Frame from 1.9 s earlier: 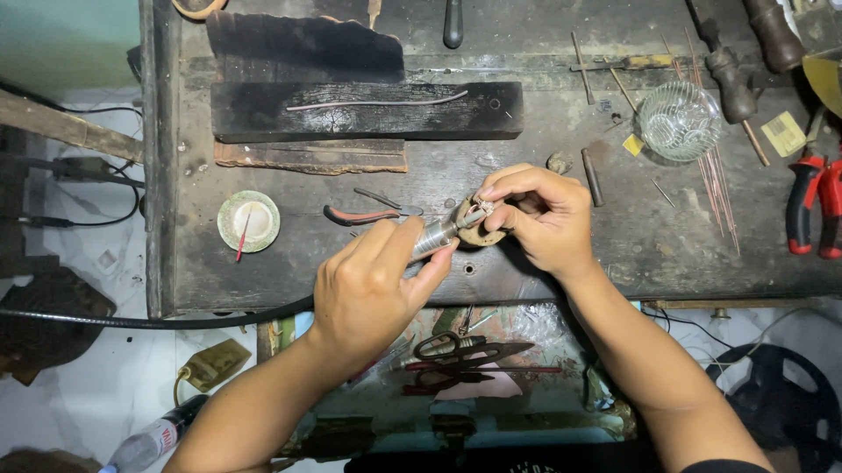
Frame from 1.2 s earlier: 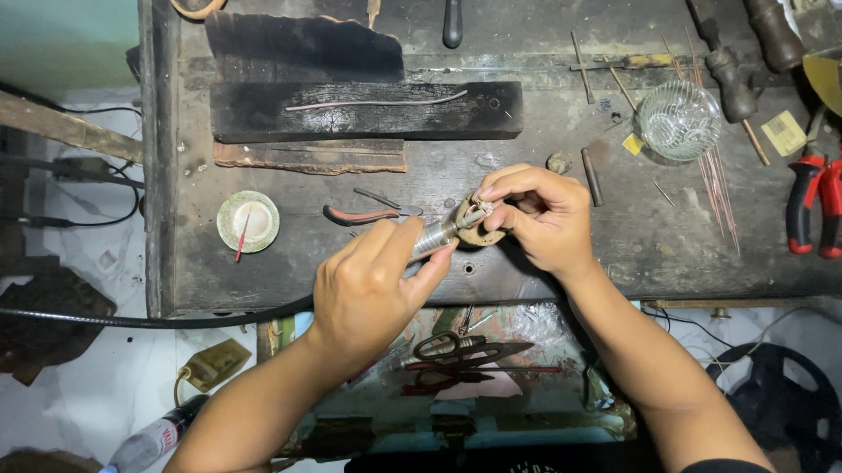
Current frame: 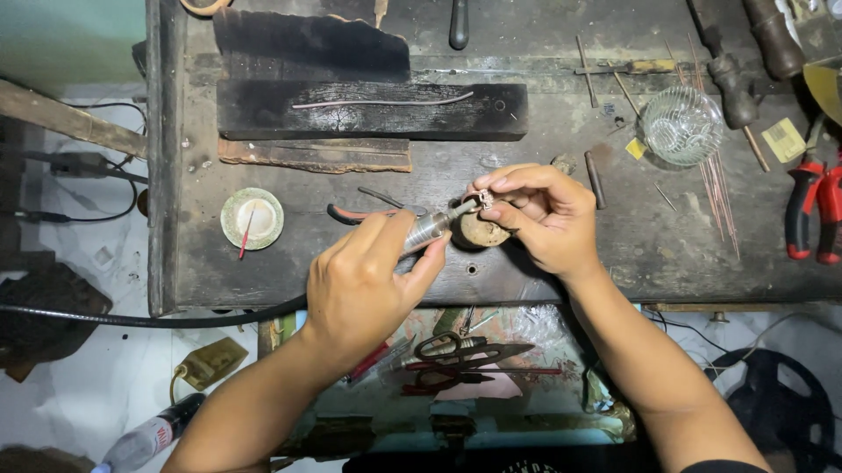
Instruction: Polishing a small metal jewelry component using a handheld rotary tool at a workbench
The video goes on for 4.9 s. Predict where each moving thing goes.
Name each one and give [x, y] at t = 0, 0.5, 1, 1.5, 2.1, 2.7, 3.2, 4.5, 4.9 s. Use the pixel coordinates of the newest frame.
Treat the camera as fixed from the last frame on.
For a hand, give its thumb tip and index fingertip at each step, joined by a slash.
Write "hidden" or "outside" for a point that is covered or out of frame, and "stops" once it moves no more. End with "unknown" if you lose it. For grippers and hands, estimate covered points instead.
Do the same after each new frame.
right hand: [488, 206]/[495, 189] [483, 207]/[491, 195] [484, 207]/[491, 199] [481, 209]/[493, 200] [481, 211]/[493, 203] [479, 215]/[493, 209] stops

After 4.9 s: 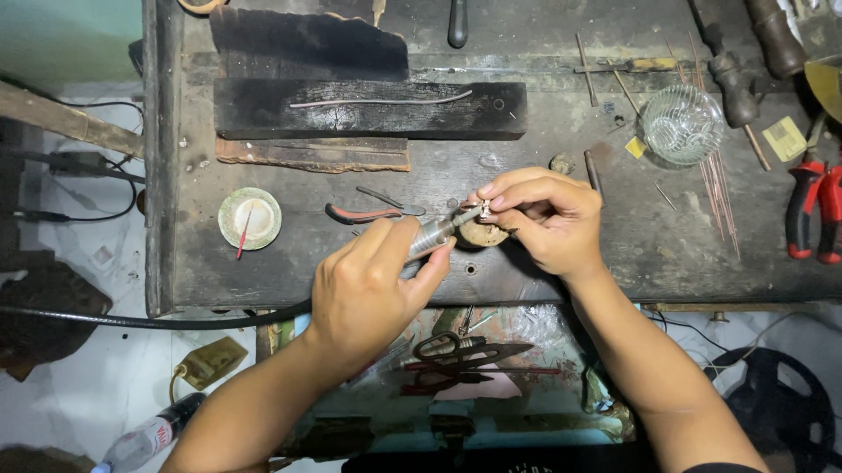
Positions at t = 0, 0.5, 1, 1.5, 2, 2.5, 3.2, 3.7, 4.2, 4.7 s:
silver rotary tool handpiece: [430, 235] [414, 226] [423, 228] [430, 227] stops
small metal ring: [483, 208] [489, 193] [495, 190] [480, 198] stops
right hand: [481, 212]/[496, 207] [495, 198]/[498, 178] [501, 193]/[501, 177] [484, 203]/[487, 183] [481, 205]/[486, 187] [482, 207]/[485, 191] stops

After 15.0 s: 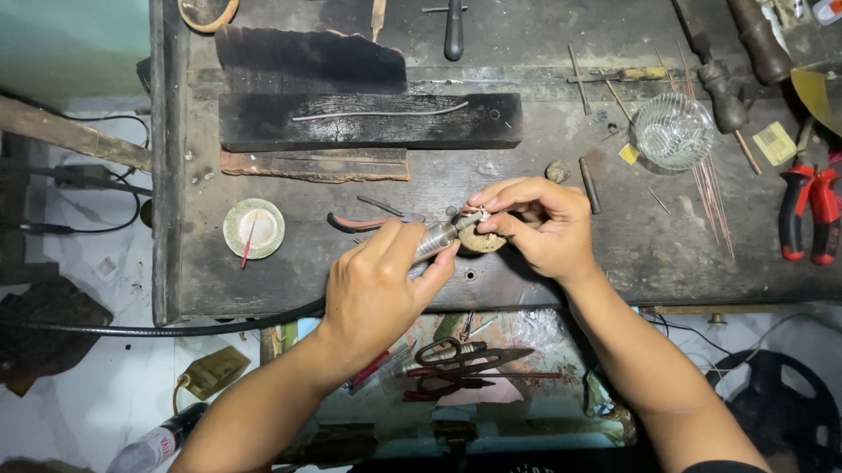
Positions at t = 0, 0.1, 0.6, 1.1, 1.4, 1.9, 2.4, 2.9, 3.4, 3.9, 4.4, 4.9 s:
silver rotary tool handpiece: [435, 238] [435, 238] [434, 237] [432, 238] [434, 237] [435, 238] [432, 239] [411, 226] [416, 216] [422, 213] stops
small metal ring: [478, 215] [477, 214] [475, 212] [475, 212] [479, 212] [478, 214] [478, 212] [484, 204] [505, 193] [508, 203] [509, 200] [501, 202]
left hand: [447, 249]/[422, 241] [446, 250]/[422, 244] [444, 250]/[420, 243] [445, 249]/[420, 244] [445, 250]/[420, 242] [443, 249]/[420, 244] [442, 250]/[417, 242] [428, 234]/[403, 226] [427, 229]/[409, 217] stops
right hand: [478, 219]/[489, 208] [477, 220]/[490, 209] [475, 224]/[491, 214] [473, 224]/[489, 217] [476, 222]/[490, 211] [479, 219]/[487, 208] [480, 216]/[487, 206] [487, 212]/[502, 194] [502, 206]/[534, 176] [508, 208]/[544, 178] [505, 212]/[539, 177] [500, 216]/[514, 177]

